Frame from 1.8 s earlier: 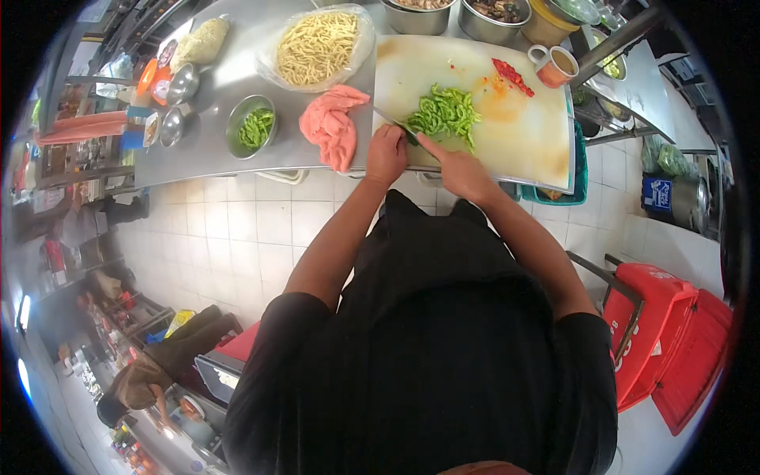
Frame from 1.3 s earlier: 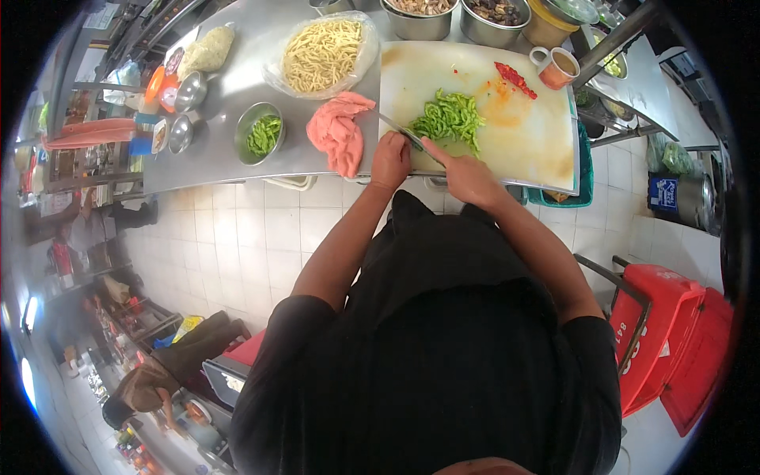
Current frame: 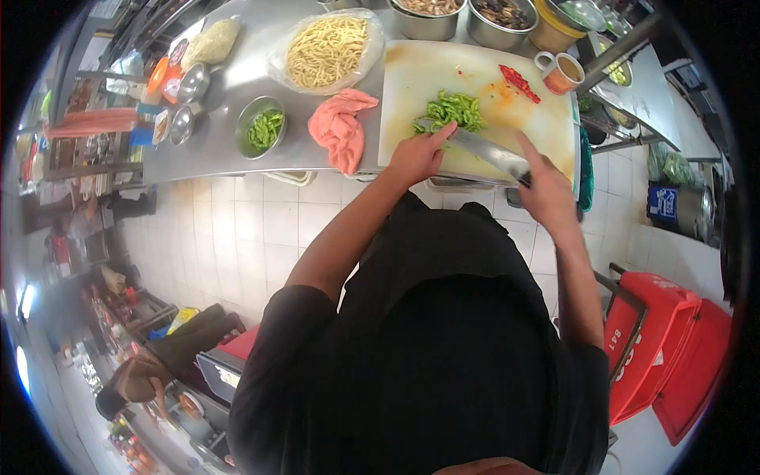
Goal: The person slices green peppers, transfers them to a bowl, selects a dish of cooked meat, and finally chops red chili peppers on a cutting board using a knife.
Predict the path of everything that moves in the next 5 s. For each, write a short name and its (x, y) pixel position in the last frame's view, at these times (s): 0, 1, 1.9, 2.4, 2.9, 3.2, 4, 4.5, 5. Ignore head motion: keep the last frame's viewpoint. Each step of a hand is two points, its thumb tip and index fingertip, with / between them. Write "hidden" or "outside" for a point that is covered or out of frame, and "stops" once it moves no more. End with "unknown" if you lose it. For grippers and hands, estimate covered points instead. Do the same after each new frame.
large knife with black handle: (484, 150) (502, 118) (497, 121) (497, 121) (497, 121) (497, 121) (520, 123) (506, 117) (502, 115)
small steel bowl of green peppers: (261, 127) (258, 134) (304, 157) (349, 146) (363, 158) (360, 164) (366, 158) (377, 185) (386, 198)
pile of sliced green peppers: (454, 113) (454, 113) (440, 119) (439, 128) (443, 122) stops
left hand: (438, 152)/(453, 124) (266, 149)/(271, 152) (308, 179)/(306, 179) (346, 161)/(346, 161) (362, 170)/(363, 163) (359, 175)/(360, 173) (348, 192)/(346, 194) (351, 222)/(350, 221) (363, 233)/(363, 233)
right hand: (528, 186)/(521, 133) (530, 162)/(532, 145) (440, 127)/(434, 100) (414, 113)/(402, 93) (427, 103)/(425, 97) (499, 121)/(496, 115) (565, 172)/(555, 143) (543, 156)/(534, 138) (537, 155)/(528, 140)

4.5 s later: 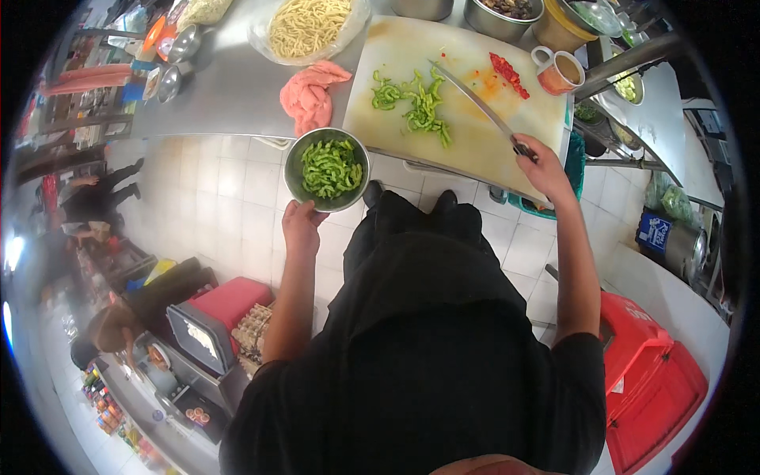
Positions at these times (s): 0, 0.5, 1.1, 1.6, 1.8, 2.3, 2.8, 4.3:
large knife with black handle: (488, 112) (485, 109) (468, 190) (434, 169) (419, 188) (441, 161) (426, 155) (405, 173)
small steel bowl of green peppers: (328, 170) (344, 184) (372, 179) (386, 172) (385, 172) (382, 167) (376, 165) (359, 169)
pile of sliced green peppers: (418, 103) (418, 103) (418, 103) (397, 105) (386, 108) (388, 94) (381, 107) (372, 168)
left hand: (310, 199)/(309, 199) (324, 210)/(324, 211) (349, 196)/(347, 198) (363, 183)/(360, 185) (362, 183)/(359, 184) (359, 179)/(357, 180) (355, 179)/(354, 180) (339, 185)/(336, 187)
right hand: (523, 159)/(516, 138) (516, 157)/(510, 139) (477, 212)/(474, 189) (448, 219)/(446, 195) (438, 238)/(435, 213) (460, 211)/(458, 189) (452, 195)/(447, 173) (441, 205)/(429, 186)

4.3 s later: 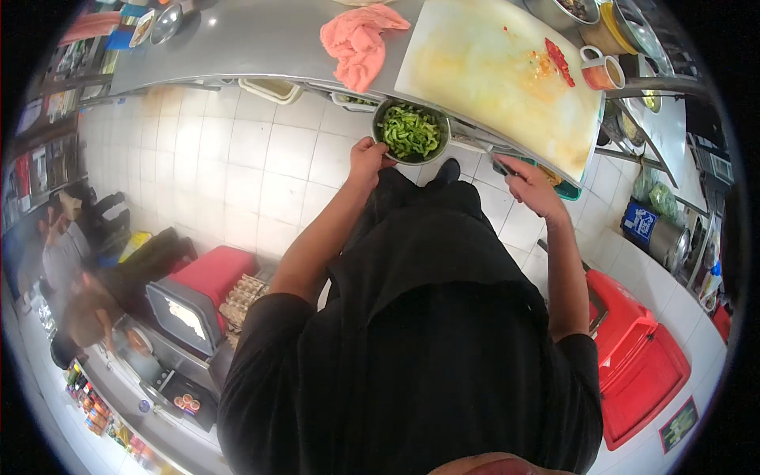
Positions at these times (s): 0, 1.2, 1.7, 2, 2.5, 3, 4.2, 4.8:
large knife with black handle: (477, 144) (410, 134) (485, 157) (445, 127) (572, 183) (611, 200) (523, 81) (523, 81)
small steel bowl of green peppers: (411, 131) (381, 146) (324, 136) (320, 132) (326, 132) (324, 129) (317, 129) (287, 98)
pile of sliced green peppers: (411, 131) (390, 143) (345, 128) (330, 124) (323, 120) (320, 116) (318, 131) (288, 96)
pink cloth: (359, 44) (359, 44) (359, 44) (359, 44) (359, 44) (359, 44) (395, 40) (464, 134)
left hand: (386, 145)/(383, 147) (360, 161)/(360, 160) (320, 157)/(321, 153) (308, 156)/(308, 149) (302, 154)/(303, 143) (301, 148)/(299, 138) (304, 165)/(300, 162) (272, 126)/(274, 121)
right hand: (511, 180)/(497, 160) (469, 179)/(460, 150) (522, 204)/(521, 180) (470, 191)/(471, 166) (548, 210)/(558, 199) (593, 199)/(596, 197) (382, 52)/(380, 36) (472, 151)/(468, 141)

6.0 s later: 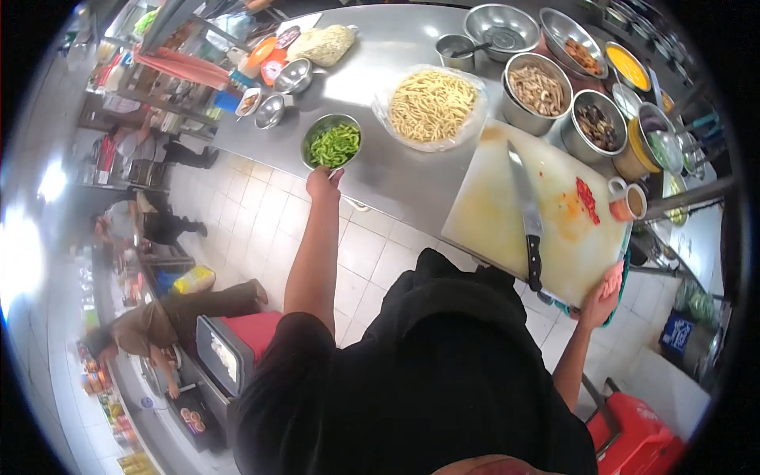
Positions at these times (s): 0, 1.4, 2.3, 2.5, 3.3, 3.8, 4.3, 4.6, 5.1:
small steel bowl of green peppers: (331, 144) (366, 45) stops
pile of sliced green peppers: (334, 146) (367, 47) stops
pink cloth: (612, 281) (419, 193) (423, 179) (419, 179) (417, 183) (411, 182) (413, 184) (409, 186) (402, 189)
left hand: (325, 165)/(324, 164) (395, 164)/(411, 166) (418, 185)/(423, 162) (419, 183)/(420, 159) (418, 185)/(419, 160) (416, 183)/(416, 158) stops
right hand: (608, 275)/(620, 268) (504, 231)/(528, 216) unknown

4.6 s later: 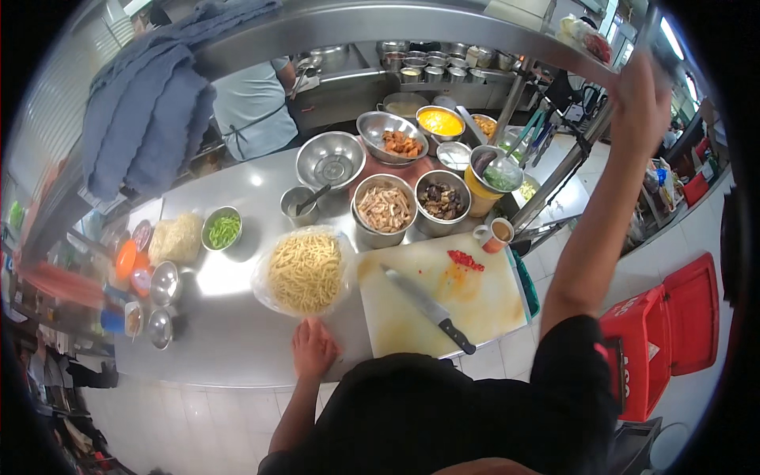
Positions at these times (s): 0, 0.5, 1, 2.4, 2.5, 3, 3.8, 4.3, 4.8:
clear seasoning shaker: (647, 53) (471, 174) (429, 115) (417, 120) (426, 118) (395, 127) (422, 126) (408, 105) (405, 96)
right hand: (635, 61)/(628, 47) (470, 176)/(474, 171) (434, 112)/(438, 101) (423, 117)/(425, 107) (424, 121)/(425, 112) (403, 130)/(404, 121) (427, 127)/(429, 119) (412, 105)/(414, 99) (407, 100)/(411, 94)

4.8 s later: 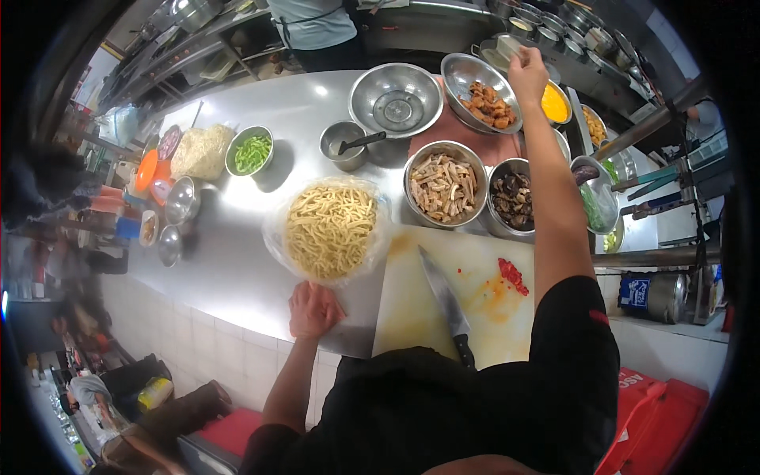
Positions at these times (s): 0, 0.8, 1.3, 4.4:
pink cloth: (318, 304) (319, 305) (317, 308) (240, 292)
clear seasoning shaker: (511, 49) (517, 84) (521, 63) hidden
left hand: (328, 300)/(319, 279) (329, 300)/(318, 280) (328, 300)/(317, 279) (256, 287)/(244, 268)
right hand: (512, 55)/(519, 50) (518, 91)/(523, 85) (525, 72)/(532, 68) unknown

